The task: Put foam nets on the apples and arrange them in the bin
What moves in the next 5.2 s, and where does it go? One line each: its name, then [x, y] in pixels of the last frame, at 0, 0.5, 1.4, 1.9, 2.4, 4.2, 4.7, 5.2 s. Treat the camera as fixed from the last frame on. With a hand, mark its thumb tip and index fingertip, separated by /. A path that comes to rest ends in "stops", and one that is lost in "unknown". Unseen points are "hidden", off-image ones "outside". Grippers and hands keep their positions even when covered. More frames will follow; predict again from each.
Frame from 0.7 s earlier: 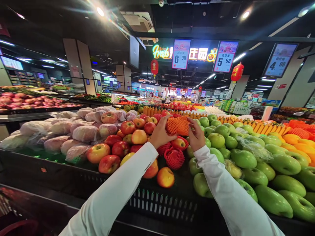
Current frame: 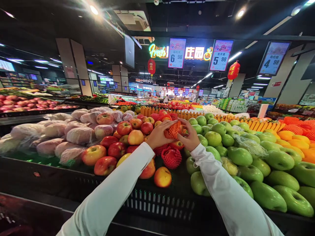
apple in orange foam net: [173, 130] [176, 127] [182, 129] [175, 131] [171, 125] [165, 132] stops
red-yellow apple: [162, 177] [162, 177] [162, 177] [162, 177] [162, 177] [162, 177] [152, 118] [144, 115]
left hand: [176, 139]/[178, 122] [177, 133]/[170, 122] [178, 131]/[173, 132] [178, 136]/[175, 122] [173, 134]/[166, 120] [169, 181]/[163, 166] [143, 110]/[153, 112] [133, 108]/[145, 111]
right hand: [176, 135]/[177, 120] [182, 125]/[182, 120] [177, 129]/[184, 126] [179, 126]/[182, 127] [172, 131]/[184, 118] unknown

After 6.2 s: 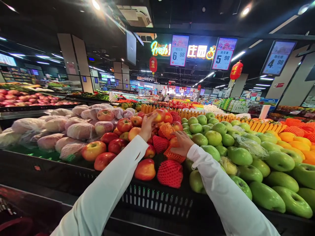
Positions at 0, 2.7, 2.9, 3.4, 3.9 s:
red apple: [174, 142] [177, 135] [177, 135] [179, 131] [182, 130]
orange foam net: hidden hidden hidden [119, 115] [165, 117]
right hand: [170, 150]/[170, 136] [170, 142]/[177, 130] [170, 141]/[178, 130] [171, 134]/[180, 124] [181, 122]/[183, 125]

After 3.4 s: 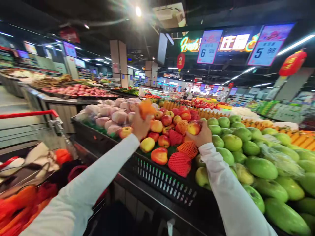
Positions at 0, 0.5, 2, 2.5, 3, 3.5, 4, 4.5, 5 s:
red apple: [194, 128] [197, 129] [204, 125] [206, 125] [196, 126] [192, 122] [192, 123] [193, 121] [194, 126]
orange foam net: [146, 109] [183, 115] [191, 119] [194, 123] [194, 124] [191, 121] [194, 121] [193, 119] [195, 126]
orange foam net: hidden [176, 126] [183, 130] [182, 131] hidden hidden hidden [185, 130] hidden
left hand: [149, 113]/[146, 107] [185, 114]/[182, 114] [196, 122]/[192, 121] [191, 122]/[189, 126] [195, 132]/[198, 125] [193, 127]/[195, 120] [193, 127]/[191, 121] [192, 123]/[191, 119] [192, 132]/[193, 126]
right hand: [186, 131]/[197, 123] [197, 120]/[199, 124] [209, 119]/[204, 122] [209, 120]/[206, 124] [199, 120]/[198, 125] [198, 120]/[202, 123] [204, 120]/[206, 125] [196, 124]/[199, 127] [201, 121]/[203, 125]

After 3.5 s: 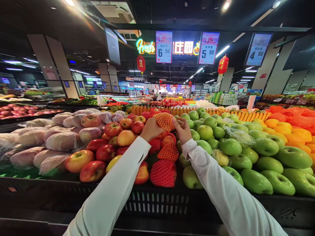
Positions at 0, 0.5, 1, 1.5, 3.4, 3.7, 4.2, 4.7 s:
red apple: [166, 123] [166, 123] [166, 121] [169, 126] [164, 139] [158, 144] [152, 155] [152, 155]
orange foam net: [165, 121] [167, 120] [166, 119] [170, 126] [164, 139] [158, 144] [152, 155] [152, 155]
orange foam net: hidden hidden [160, 133] hidden [148, 122] [153, 118] [158, 115] [163, 128]
left hand: [168, 127]/[168, 119] [169, 127]/[165, 122] [166, 124]/[164, 120] [168, 133]/[167, 126] [143, 117]/[136, 116] [150, 113]/[143, 112] [153, 111]/[147, 112] [166, 115]/[161, 117]
right hand: [172, 119]/[176, 121] [177, 118]/[180, 122] [171, 124]/[174, 126] [174, 119]/[178, 123] [159, 140]/[165, 136] [156, 158]/[155, 138] [152, 149]/[150, 140] [164, 128]/[168, 123]

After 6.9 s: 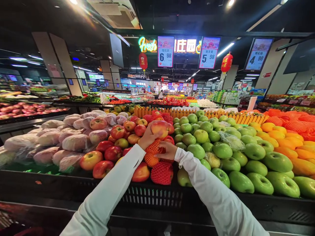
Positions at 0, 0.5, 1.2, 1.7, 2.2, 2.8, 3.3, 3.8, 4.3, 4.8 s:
orange foam net: [155, 146] [159, 143] [164, 143] [162, 138] [163, 138] [159, 131] [161, 134] [164, 140] [161, 138] [165, 135]
yellow-red apple: [159, 128] [160, 131] [161, 135] [161, 137] [162, 138] [159, 132] [161, 134] [164, 140] [162, 138] [166, 135]
right hand: [152, 157]/[160, 153] [162, 136]/[163, 137] [167, 129]/[168, 133] [171, 128]/[172, 129] [168, 128]/[168, 133] [163, 137]/[166, 135] [164, 137]/[164, 127] unknown

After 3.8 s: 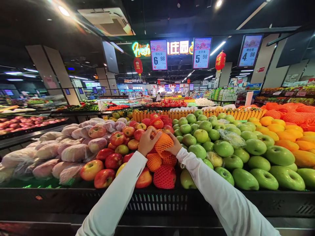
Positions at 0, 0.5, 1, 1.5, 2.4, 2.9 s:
orange foam net: [163, 144] [161, 141] [165, 138] [165, 138] [159, 137] [157, 137]
yellow-red apple: [163, 144] [161, 141] [165, 138] [165, 138] [159, 137] [157, 137]
left hand: [161, 134]/[157, 136] [156, 129]/[153, 133] [159, 132]/[160, 131] [168, 147]/[167, 129] [150, 128]/[137, 127] [150, 128]/[136, 126]

